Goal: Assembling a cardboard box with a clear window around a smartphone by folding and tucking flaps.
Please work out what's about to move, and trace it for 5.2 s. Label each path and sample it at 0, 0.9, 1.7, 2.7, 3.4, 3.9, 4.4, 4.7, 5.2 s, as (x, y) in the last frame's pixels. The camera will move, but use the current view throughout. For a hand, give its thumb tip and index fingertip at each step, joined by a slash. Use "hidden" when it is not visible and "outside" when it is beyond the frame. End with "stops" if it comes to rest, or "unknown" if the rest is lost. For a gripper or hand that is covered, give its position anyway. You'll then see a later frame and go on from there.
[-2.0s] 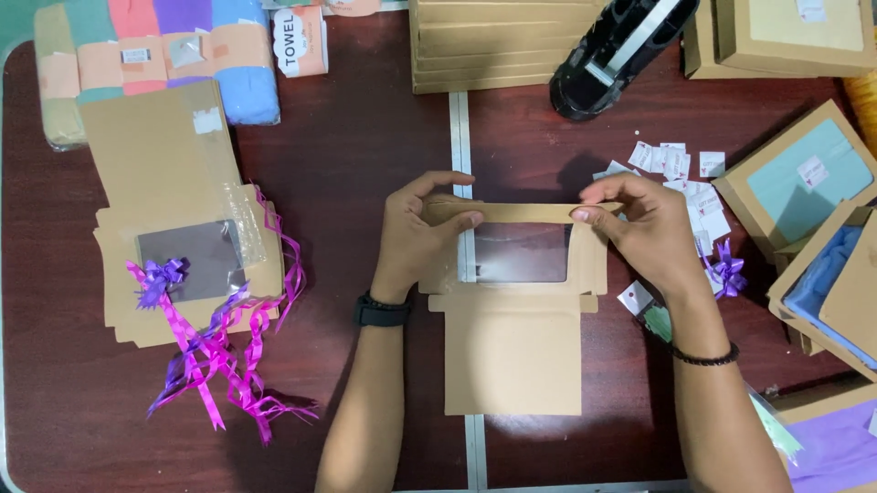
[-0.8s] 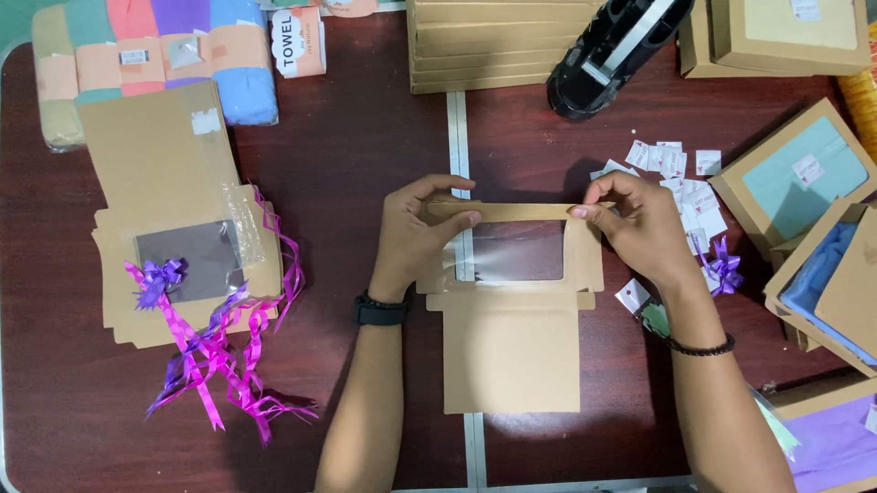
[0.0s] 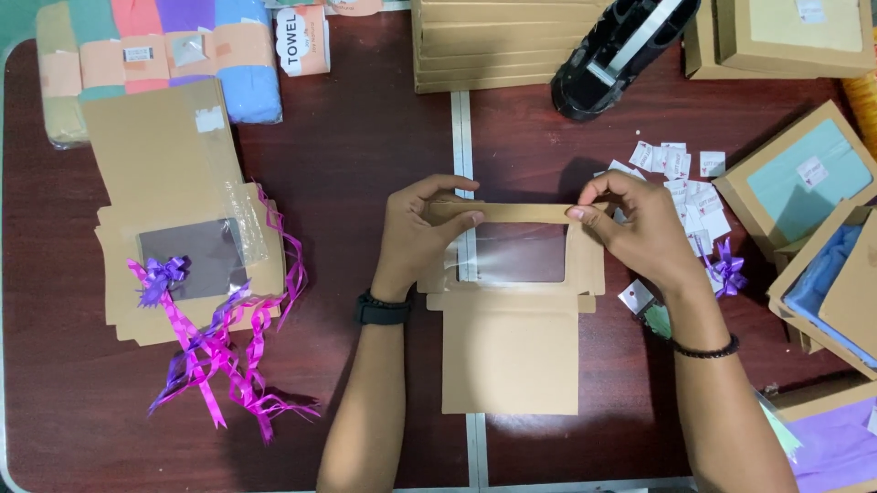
left hand: (483, 216)/(478, 183) (485, 214)/(479, 182) (490, 209)/(487, 203) (493, 210)/(492, 210) (492, 212)/(493, 204) stops
right hand: (569, 213)/(577, 209) (561, 202)/(570, 204) (561, 199)/(571, 196) (553, 195)/(562, 196) (544, 198)/(551, 203) (537, 198)/(543, 203) (529, 199)/(533, 200) (528, 201)/(534, 204) (519, 202)/(528, 203)

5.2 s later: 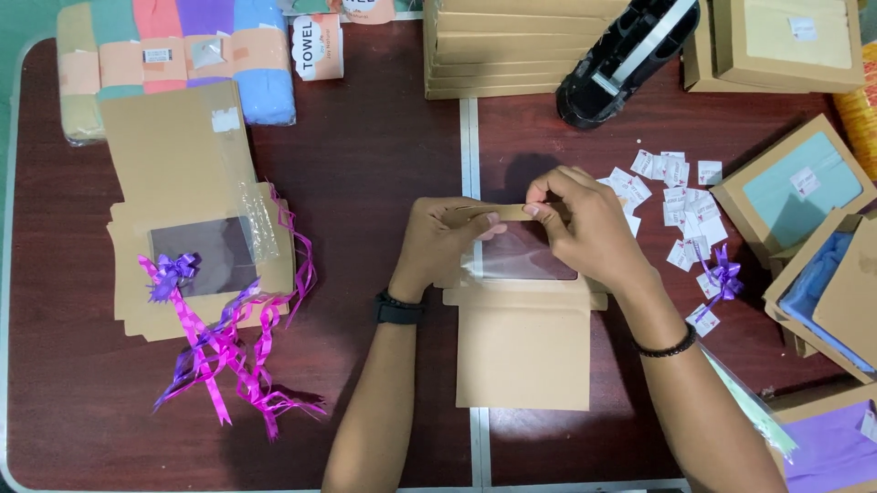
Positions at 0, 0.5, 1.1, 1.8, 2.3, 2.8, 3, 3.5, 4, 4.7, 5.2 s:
left hand: (502, 219)/(507, 208) (504, 221)/(510, 210) (503, 221)/(511, 211) (503, 220)/(512, 206) (508, 220)/(515, 210) (503, 221)/(508, 215) (499, 223)/(504, 217) (495, 214)/(498, 230) (498, 221)/(491, 245) (495, 220)/(489, 235) (479, 195)/(489, 165)
right hand: (526, 206)/(534, 207) (523, 205)/(526, 209) (518, 204)/(517, 208) (516, 209)/(518, 206) (515, 208)/(514, 207) (511, 212)/(509, 207) (510, 212)/(508, 207) (504, 210)/(495, 205) (501, 214)/(494, 209) (504, 210)/(497, 197) (531, 202)/(512, 197)

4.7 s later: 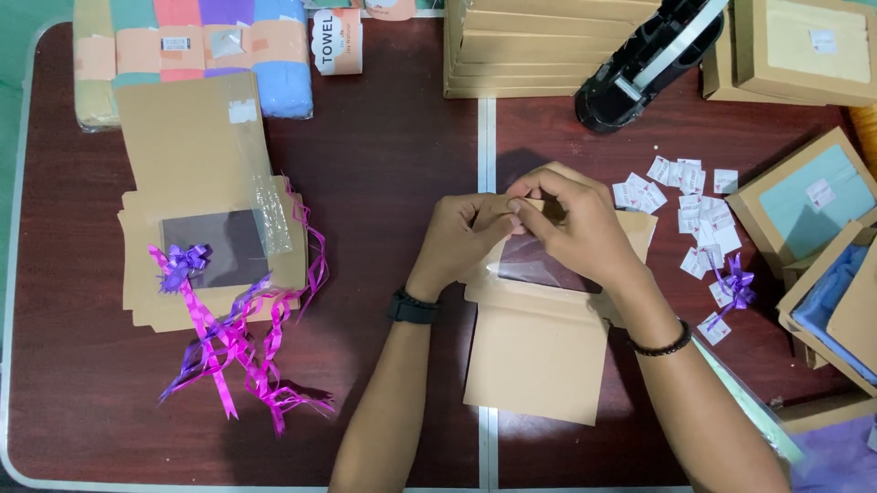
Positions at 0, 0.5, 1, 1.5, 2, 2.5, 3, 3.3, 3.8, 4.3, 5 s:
flat cardboard box with clear window: (540, 301) (532, 307) (529, 312) (530, 315) (526, 314) (526, 315) (524, 315) (527, 316) (540, 312) (540, 306) (534, 296)
left hand: (508, 219)/(502, 234) (496, 193)/(507, 163) (517, 210)/(517, 189) (512, 206)/(519, 199) (500, 209)/(514, 200) (499, 211)/(510, 203) (502, 209)/(512, 203) (501, 209)/(512, 203) (502, 201)/(512, 195) (494, 199)/(505, 191) (477, 189)/(484, 186)
right hand: (519, 209)/(513, 195) (547, 202)/(528, 196) (533, 200)/(519, 198) (520, 214)/(515, 197) (523, 208)/(519, 203) (524, 207)/(518, 203) (527, 209)/(521, 202) (527, 209)/(522, 200) (519, 200)/(517, 198) (515, 194)/(524, 183) (525, 186)/(522, 184)

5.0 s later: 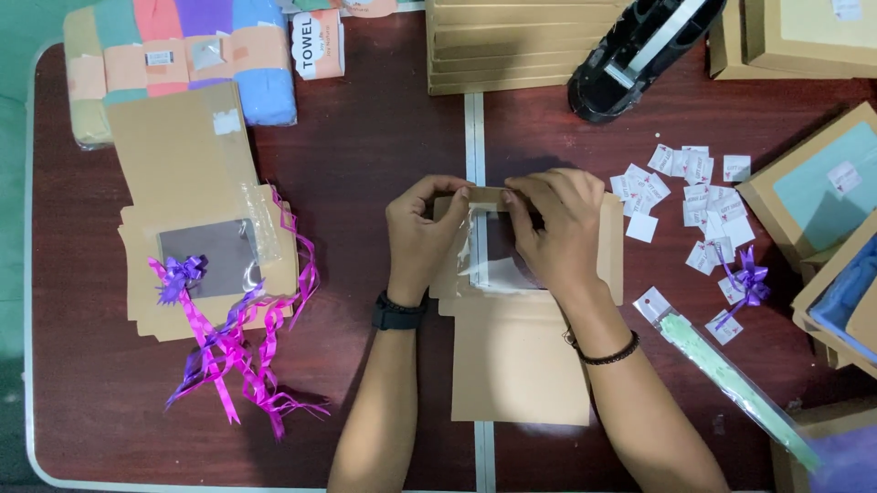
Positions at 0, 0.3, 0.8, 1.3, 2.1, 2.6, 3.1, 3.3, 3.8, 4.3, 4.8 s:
flat cardboard box with clear window: (523, 300) (523, 299) (518, 278) (512, 279) (511, 283) (510, 281) (510, 280) (510, 280) (508, 280) (510, 282) (517, 280)
left hand: (462, 191)/(470, 187) (464, 188)/(474, 184) (434, 179)/(442, 174) (448, 173)/(441, 176) (462, 184)/(443, 163) (449, 172)/(444, 159) (438, 174)/(445, 168) (438, 175)/(442, 172) (445, 172)/(448, 176) (437, 184)/(447, 179) (431, 183)/(440, 182)
right hand: (511, 186)/(507, 183) (512, 186)/(506, 184) (561, 161)/(560, 153) (583, 171)/(587, 140) (567, 169)/(583, 156) (564, 173)/(580, 156) (582, 169)/(600, 156) (581, 171)/(600, 152) (576, 170)/(590, 157) (579, 176)/(585, 161) (586, 175)/(598, 162)

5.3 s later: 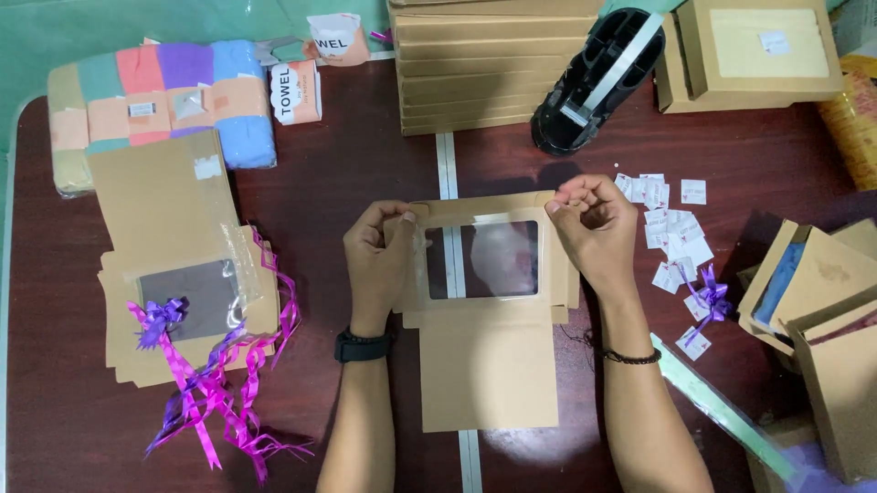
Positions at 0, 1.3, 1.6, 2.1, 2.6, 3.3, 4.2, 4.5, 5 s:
flat cardboard box with clear window: (486, 308) (493, 314) (492, 313) (495, 310) (486, 286) (506, 340) (487, 379) (482, 369) (474, 367)
left hand: (409, 217)/(416, 212) (411, 213)/(420, 207) (413, 213)/(420, 207) (440, 223)/(421, 205) (433, 218)/(425, 197) (465, 241)/(473, 244) (500, 284)/(526, 273) (489, 307)/(522, 280) (495, 303)/(512, 285)
right hand: (549, 204)/(562, 189) (552, 202)/(571, 179) (551, 203)/(570, 182) (544, 202)/(568, 178) (585, 184)/(592, 176) (716, 172)/(728, 158) (555, 284)/(540, 260) (572, 269)/(555, 264) (556, 306)/(550, 280)

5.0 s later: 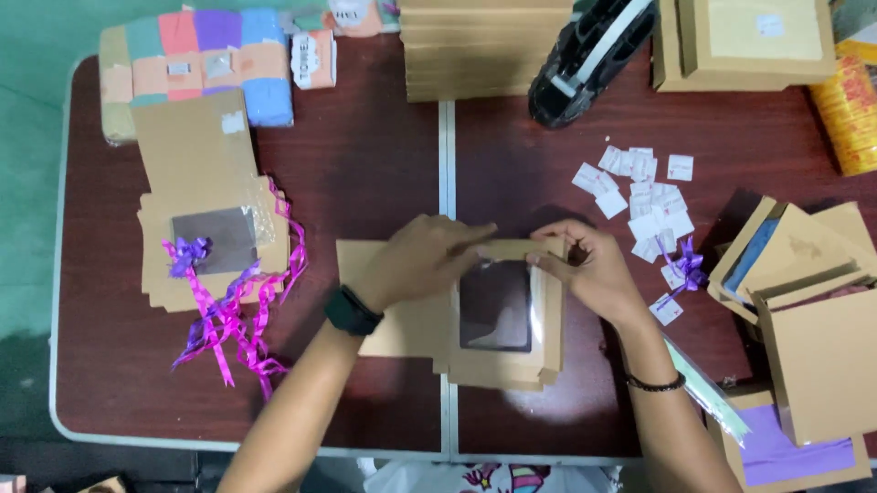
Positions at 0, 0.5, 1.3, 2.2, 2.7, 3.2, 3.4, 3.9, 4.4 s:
left hand: (477, 251)/(496, 238) (460, 257)/(472, 243) (471, 263)/(477, 253) (468, 252)/(475, 222) (608, 235)/(606, 243) (483, 233)/(476, 220) (480, 250)/(476, 239) (478, 264)/(482, 251) (473, 271)/(480, 260)
right hand: (536, 260)/(533, 237) (691, 176)/(650, 166) (708, 173)/(673, 162) (666, 169)/(651, 161) (705, 179)/(688, 165) (577, 247)/(581, 226) (532, 255)/(532, 233) (528, 273)/(533, 251) (543, 256)/(536, 239)

